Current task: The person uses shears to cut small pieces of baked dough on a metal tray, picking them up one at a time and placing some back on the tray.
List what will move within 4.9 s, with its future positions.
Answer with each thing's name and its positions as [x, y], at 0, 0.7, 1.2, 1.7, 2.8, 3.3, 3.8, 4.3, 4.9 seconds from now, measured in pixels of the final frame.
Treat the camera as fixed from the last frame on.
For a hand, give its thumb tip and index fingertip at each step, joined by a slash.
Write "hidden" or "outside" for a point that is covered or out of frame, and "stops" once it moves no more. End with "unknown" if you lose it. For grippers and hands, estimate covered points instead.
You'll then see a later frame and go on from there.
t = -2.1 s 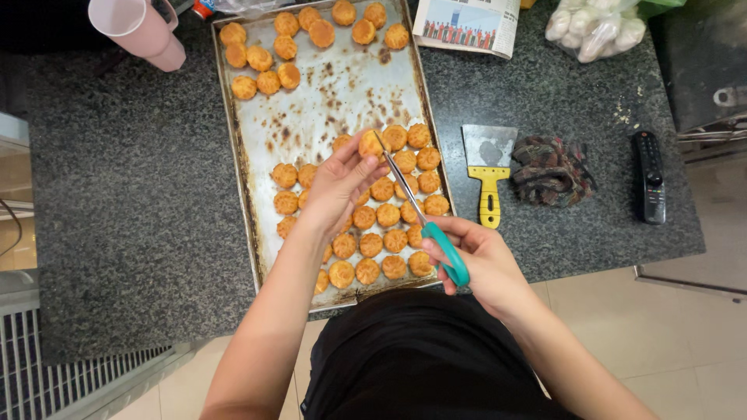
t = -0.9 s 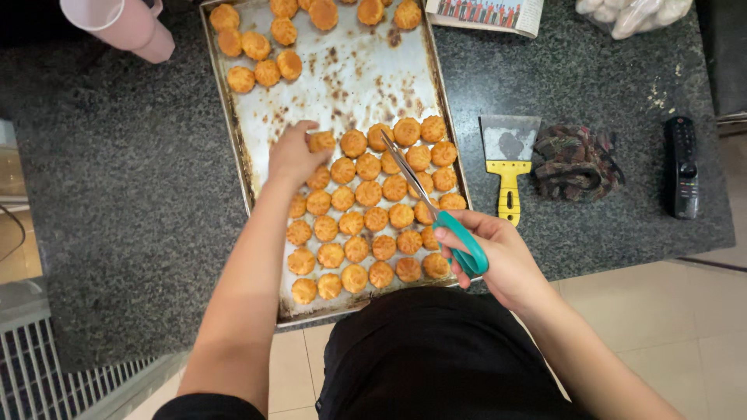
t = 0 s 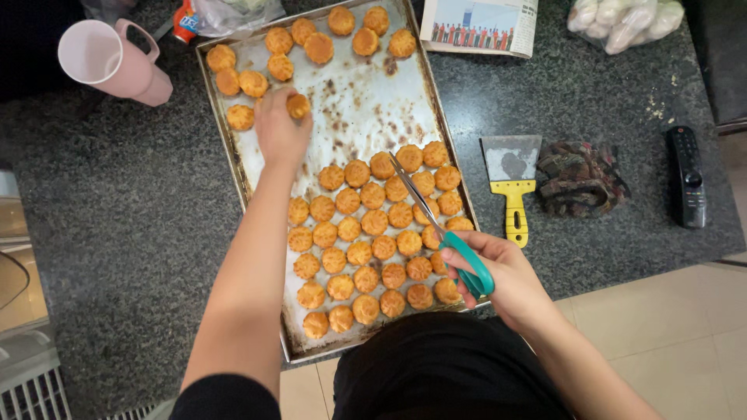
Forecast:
teal-handled shears: [444, 234] [424, 266] [428, 268] [427, 269] [435, 260] [417, 245] [400, 241] [395, 261] [388, 280]
golden pastry puff: [298, 105] [331, 200] [350, 213] [364, 224] [291, 186] [302, 186] [304, 182] hidden hidden
golden pastry puff: [271, 110] [271, 110] [271, 110] [271, 110] [271, 110] [271, 110] [273, 105] [281, 175] [304, 201]
left hand: [305, 117]/[294, 96] [301, 162]/[337, 166] [313, 166]/[353, 166] [321, 169]/[365, 169] [305, 187]/[282, 162] [313, 177]/[301, 161] [280, 114]/[268, 91] [278, 160]/[289, 150] [288, 173]/[319, 171]
right hand: [447, 253]/[439, 243] [438, 285]/[424, 278] [438, 289]/[430, 283] [433, 294]/[422, 272] [444, 278]/[429, 266] [426, 264]/[415, 259] [406, 258]/[403, 258] [403, 279]/[392, 272] [398, 299]/[391, 292]

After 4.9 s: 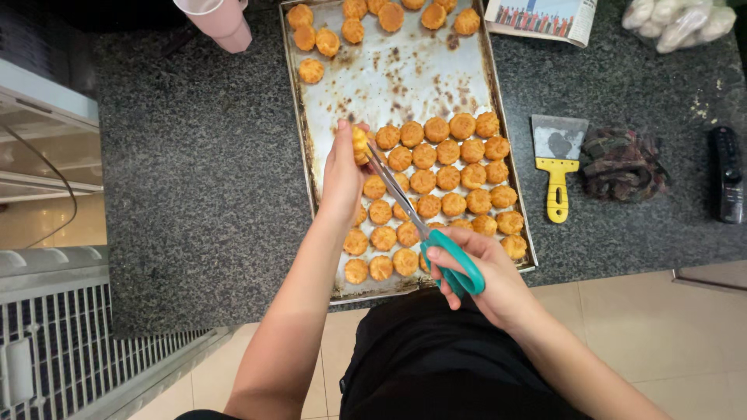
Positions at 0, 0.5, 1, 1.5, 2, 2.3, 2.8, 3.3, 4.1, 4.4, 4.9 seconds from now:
teal-handled shears: [426, 234] [425, 235] [425, 235] [431, 232] [430, 232] [430, 233] [426, 234] [430, 230] [435, 222] [443, 208] [431, 196]
golden pastry puff: [358, 145] [356, 146] [358, 143] [373, 149] [373, 151] [374, 151] [378, 151] [383, 151] [340, 134] [324, 132] [339, 138]
left hand: [340, 124]/[368, 130] [333, 126]/[362, 130] [336, 123]/[365, 127] [354, 138]/[382, 141] [348, 131]/[377, 135] [352, 129]/[372, 133] [355, 132]/[376, 137] [391, 174]/[376, 134] [342, 152]/[333, 121] [326, 145]/[319, 123] [309, 96]/[295, 66]
right hand: [434, 251]/[426, 248] [432, 255]/[422, 241] [432, 255]/[421, 239] [436, 250]/[428, 242] [433, 251]/[424, 237] [434, 251]/[426, 239] [428, 250]/[420, 238] [429, 249]/[422, 234] [437, 240]/[431, 234] [443, 224]/[438, 222] [430, 212]/[423, 207]

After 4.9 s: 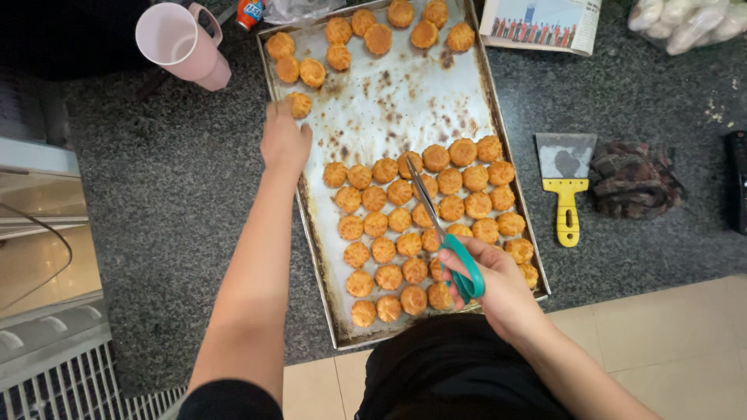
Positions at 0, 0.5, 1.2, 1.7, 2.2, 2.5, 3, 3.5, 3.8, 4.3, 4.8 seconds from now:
teal-handled shears: [445, 237] [443, 240] [462, 274] [470, 271] [468, 270] [477, 266] [547, 248] [600, 252] [578, 236] [542, 230] [527, 190]
metal baking tray: [397, 162] [397, 162] [397, 162] [397, 162] [397, 162] [397, 162] [397, 162] [397, 162] [397, 162] [397, 162] [391, 193]
golden pastry puff: [299, 105] [340, 138] [391, 177] [410, 183] [411, 181] [403, 179] [436, 141] [472, 113] [475, 131] stops
left hand: [306, 129]/[289, 100] [344, 134]/[344, 131] [361, 144]/[389, 149] [387, 158]/[408, 160] [396, 169]/[409, 148] [409, 197]/[406, 161] [441, 155]/[427, 124] [486, 120]/[472, 103] [501, 147]/[487, 139] [374, 122]/[361, 108] [335, 242]/[305, 232]
right hand: [446, 255]/[437, 247] [444, 258]/[435, 252] [470, 292]/[454, 283] [479, 289]/[464, 281] [470, 295]/[454, 272] [485, 285]/[470, 278] [554, 267]/[532, 253] [607, 270]/[583, 252] [583, 257]/[561, 242] [550, 250]/[530, 239] [515, 215]/[527, 186]

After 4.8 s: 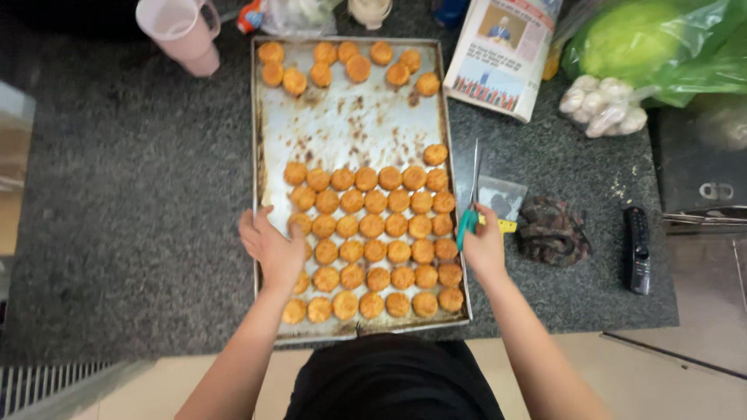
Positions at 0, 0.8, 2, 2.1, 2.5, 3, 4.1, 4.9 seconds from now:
teal-handled shears: [472, 207] [459, 244] [418, 310] [432, 301] [422, 289] [425, 262] [395, 285] [393, 291]
metal baking tray: [356, 181] [341, 213] [247, 249] [243, 238] [239, 199] [260, 192] stops
golden pastry puff: [427, 84] [427, 84] [427, 84] [427, 84] [427, 84] [427, 84] [321, 212] [331, 208]
left hand: [294, 223]/[267, 207] [233, 263]/[221, 251] [336, 321]/[346, 285] [324, 308]/[341, 277] [295, 293]/[319, 272] [293, 300]/[311, 277] [304, 197]/[327, 208] [309, 194]/[332, 196]
right hand: [459, 227]/[472, 204] [448, 259]/[463, 241] [406, 309]/[426, 282] [422, 300]/[440, 276] [413, 287]/[430, 268] [414, 274]/[416, 260] [407, 304]/[387, 291] [402, 309]/[384, 297]

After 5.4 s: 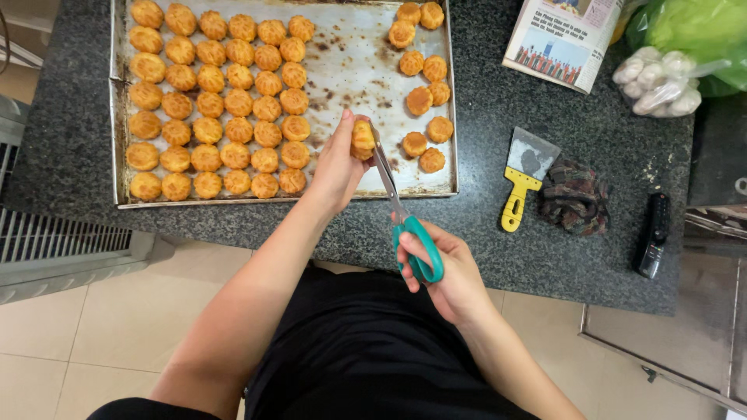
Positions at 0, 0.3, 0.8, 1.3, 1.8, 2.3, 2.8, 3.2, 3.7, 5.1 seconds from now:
teal-handled shears: [402, 216] [404, 217] [417, 213] [423, 209] [449, 208] [446, 213] [407, 212] [409, 208] [410, 208] [457, 192]
golden pastry puff: [363, 138] [367, 136] [340, 141] [332, 153] [322, 156] stops
golden pastry puff: [413, 145] [413, 145] [413, 145] [413, 145] [413, 145] [406, 135] [358, 125] [372, 130] [379, 125] hidden
left hand: [345, 115]/[368, 124] [357, 140]/[363, 109] [350, 159]/[344, 125] [336, 170]/[335, 142] [391, 159]/[393, 135] [388, 137]/[394, 133] [333, 106]/[360, 119] [350, 111]/[377, 123] [351, 107]/[374, 108] [364, 135]/[350, 106]
right hand: [405, 237]/[392, 221] [405, 237]/[396, 218] [424, 234]/[406, 220] [431, 226]/[415, 215] [456, 224]/[441, 214] [451, 231]/[437, 220] [415, 231]/[399, 221] [416, 225]/[400, 212] [413, 229]/[403, 213] [464, 209]/[445, 200]

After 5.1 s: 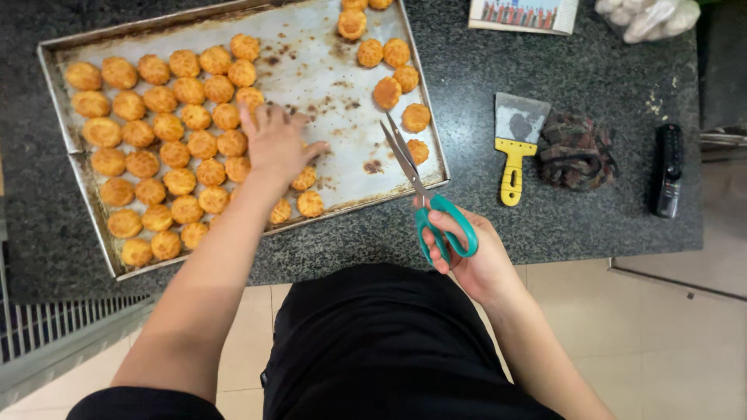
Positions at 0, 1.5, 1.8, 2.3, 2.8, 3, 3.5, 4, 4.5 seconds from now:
teal-handled shears: [426, 196] [406, 205] [410, 204] [407, 202] [405, 202] [408, 198] [414, 200] [415, 196] [451, 183]
golden pastry puff: [417, 152] [353, 127] [367, 136] [359, 128] [362, 121] [360, 120] [317, 104] [289, 116] [286, 118]
left hand: [328, 147]/[307, 120] [337, 106]/[359, 110] [350, 117]/[370, 118] [342, 107]/[364, 110] [350, 108]/[361, 93] [370, 147]/[365, 97] [328, 123]/[313, 87] [299, 132]/[288, 108] [392, 112]/[390, 75]
right hand: [435, 214]/[417, 205] [413, 224]/[399, 216] [415, 219]/[402, 210] [409, 219]/[397, 210] [406, 222]/[396, 206] [410, 215]/[399, 205] [421, 217]/[406, 207] [423, 213]/[410, 206] [450, 199]/[439, 193]

